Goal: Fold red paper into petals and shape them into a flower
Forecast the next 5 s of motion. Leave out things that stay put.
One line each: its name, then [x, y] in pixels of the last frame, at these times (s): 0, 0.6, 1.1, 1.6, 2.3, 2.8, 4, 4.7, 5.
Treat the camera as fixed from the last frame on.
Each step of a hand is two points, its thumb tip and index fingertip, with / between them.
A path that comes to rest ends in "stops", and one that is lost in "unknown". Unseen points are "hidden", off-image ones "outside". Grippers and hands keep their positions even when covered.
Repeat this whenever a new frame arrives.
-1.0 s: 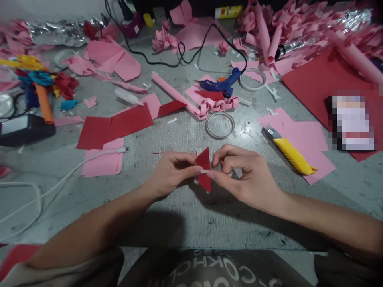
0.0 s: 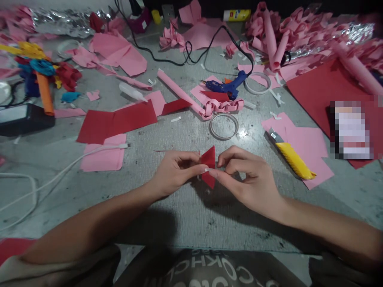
folded red paper petals with white tape band: [209, 167] [209, 167] [211, 166] [210, 167] [206, 164] [208, 167] [203, 167] [201, 153] [204, 154]
left hand: [210, 168]/[203, 174] [212, 168]/[204, 175] [210, 167]/[206, 175] [212, 167]/[208, 173] [209, 164]/[203, 171] [211, 166]/[204, 172] [206, 167]/[207, 169] [201, 155]/[201, 155] [206, 157]/[207, 159]
right hand: [212, 170]/[229, 186] [214, 167]/[228, 184] [214, 166]/[229, 184] [214, 166]/[229, 184] [220, 166]/[225, 181] [217, 173]/[224, 190] [212, 159]/[213, 165] [203, 166]/[201, 164] [207, 162]/[203, 166]

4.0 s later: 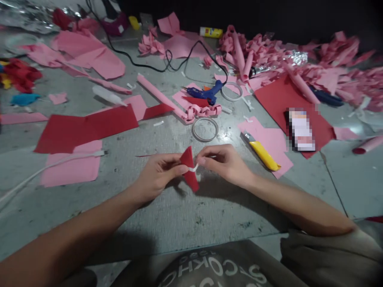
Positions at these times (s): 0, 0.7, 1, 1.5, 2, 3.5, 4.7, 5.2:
folded red paper petals with white tape band: [189, 168] [186, 155] [189, 156] [190, 158] [194, 165] [192, 166] [194, 155] [197, 159]
left hand: [192, 167]/[193, 170] [186, 157]/[187, 157] [191, 158]/[192, 160] [194, 162]/[194, 163] [181, 155]/[186, 151] [195, 168]/[194, 170] stops
right hand: [197, 159]/[198, 166] [189, 167]/[186, 166] [192, 163]/[188, 167] [194, 162]/[190, 169] [196, 166]/[198, 176] [195, 165]/[197, 179] [198, 155]/[196, 164] [199, 165]/[193, 167]

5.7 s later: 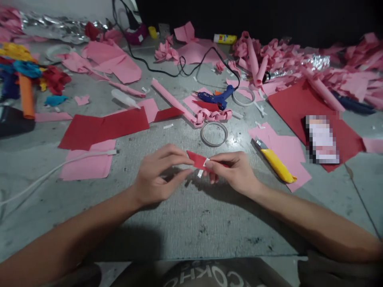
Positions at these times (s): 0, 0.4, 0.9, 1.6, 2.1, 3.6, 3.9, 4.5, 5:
folded red paper petals with white tape band: [203, 163] [203, 165] [202, 166] [199, 166] [198, 166] [203, 160] [197, 160] [201, 180] [202, 173]
left hand: [191, 171]/[195, 167] [193, 173]/[200, 176] [197, 171]/[200, 173] [198, 167]/[196, 170] [197, 168]/[195, 171] [199, 169]/[200, 168] [190, 160]/[190, 160] [198, 172]/[202, 158] [201, 166]/[203, 155]
right hand: [203, 163]/[204, 171] [202, 169]/[204, 174] [203, 169]/[204, 180] [200, 169]/[201, 182] [194, 183]/[197, 179] [204, 165]/[204, 172] [204, 171]/[202, 172] [200, 183]/[205, 176] [203, 169]/[202, 154]

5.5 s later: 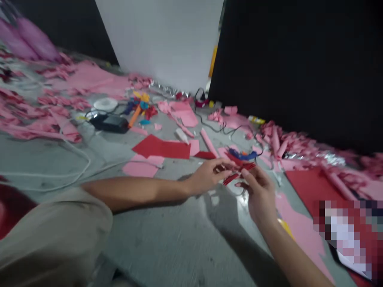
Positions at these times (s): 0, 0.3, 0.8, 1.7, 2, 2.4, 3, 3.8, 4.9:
folded red paper petals with white tape band: [235, 173] [229, 175] stops
left hand: [233, 174]/[237, 170] [232, 180]/[235, 173] [230, 181]/[232, 172] [229, 185]/[231, 174] [228, 185]/[231, 174] [228, 185]/[230, 173] [230, 180]/[234, 168] [232, 178]/[230, 169] [229, 176]/[226, 175]
right hand: [240, 171]/[240, 166] [232, 172]/[230, 165] [231, 172]/[231, 167] [230, 174]/[228, 168] [230, 174]/[228, 168] [230, 173]/[230, 166] [232, 174]/[232, 166] [234, 174]/[236, 174] [231, 176]/[229, 174]

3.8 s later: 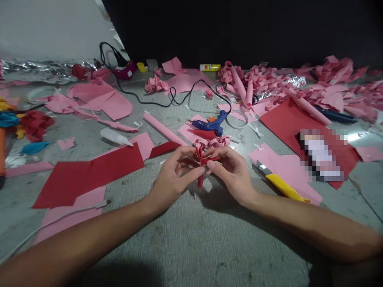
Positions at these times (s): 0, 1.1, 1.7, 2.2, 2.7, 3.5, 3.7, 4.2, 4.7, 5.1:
folded red paper petals with white tape band: [202, 165] [199, 165] [198, 164] [201, 163] [202, 158] [204, 156] [202, 160] stops
left hand: [206, 168]/[200, 155] [202, 166]/[198, 166] [202, 166]/[197, 164] [203, 167]/[201, 162] [212, 180]/[207, 157] [198, 170]/[206, 159] [196, 166]/[203, 161] [198, 166]/[200, 166] [197, 166]/[200, 167] [197, 164]/[204, 148]
right hand: [207, 163]/[209, 160] [204, 166]/[200, 166] [203, 166]/[197, 164] [204, 163]/[199, 159] [207, 160]/[206, 153] [205, 164]/[205, 156] [204, 165]/[203, 156] [202, 168]/[202, 158] stops

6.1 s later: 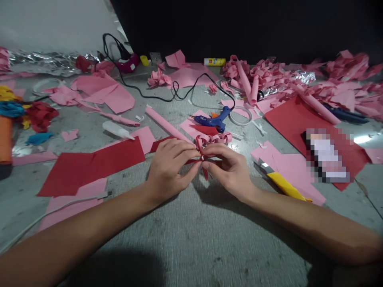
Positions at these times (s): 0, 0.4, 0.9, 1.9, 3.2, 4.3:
folded red paper petals with white tape band: [202, 158] [200, 155] [197, 152] [203, 157] [205, 162] [204, 163]
left hand: [197, 161]/[201, 157] [196, 157]/[198, 154] [194, 155]/[197, 150] [199, 158]/[203, 156] [202, 163]/[205, 162] [204, 165]/[206, 163]
right hand: [203, 163]/[202, 156] [201, 164]/[198, 152] [201, 165]/[196, 147] [202, 162]/[200, 157] [210, 164]/[204, 161] [210, 166]/[205, 161]

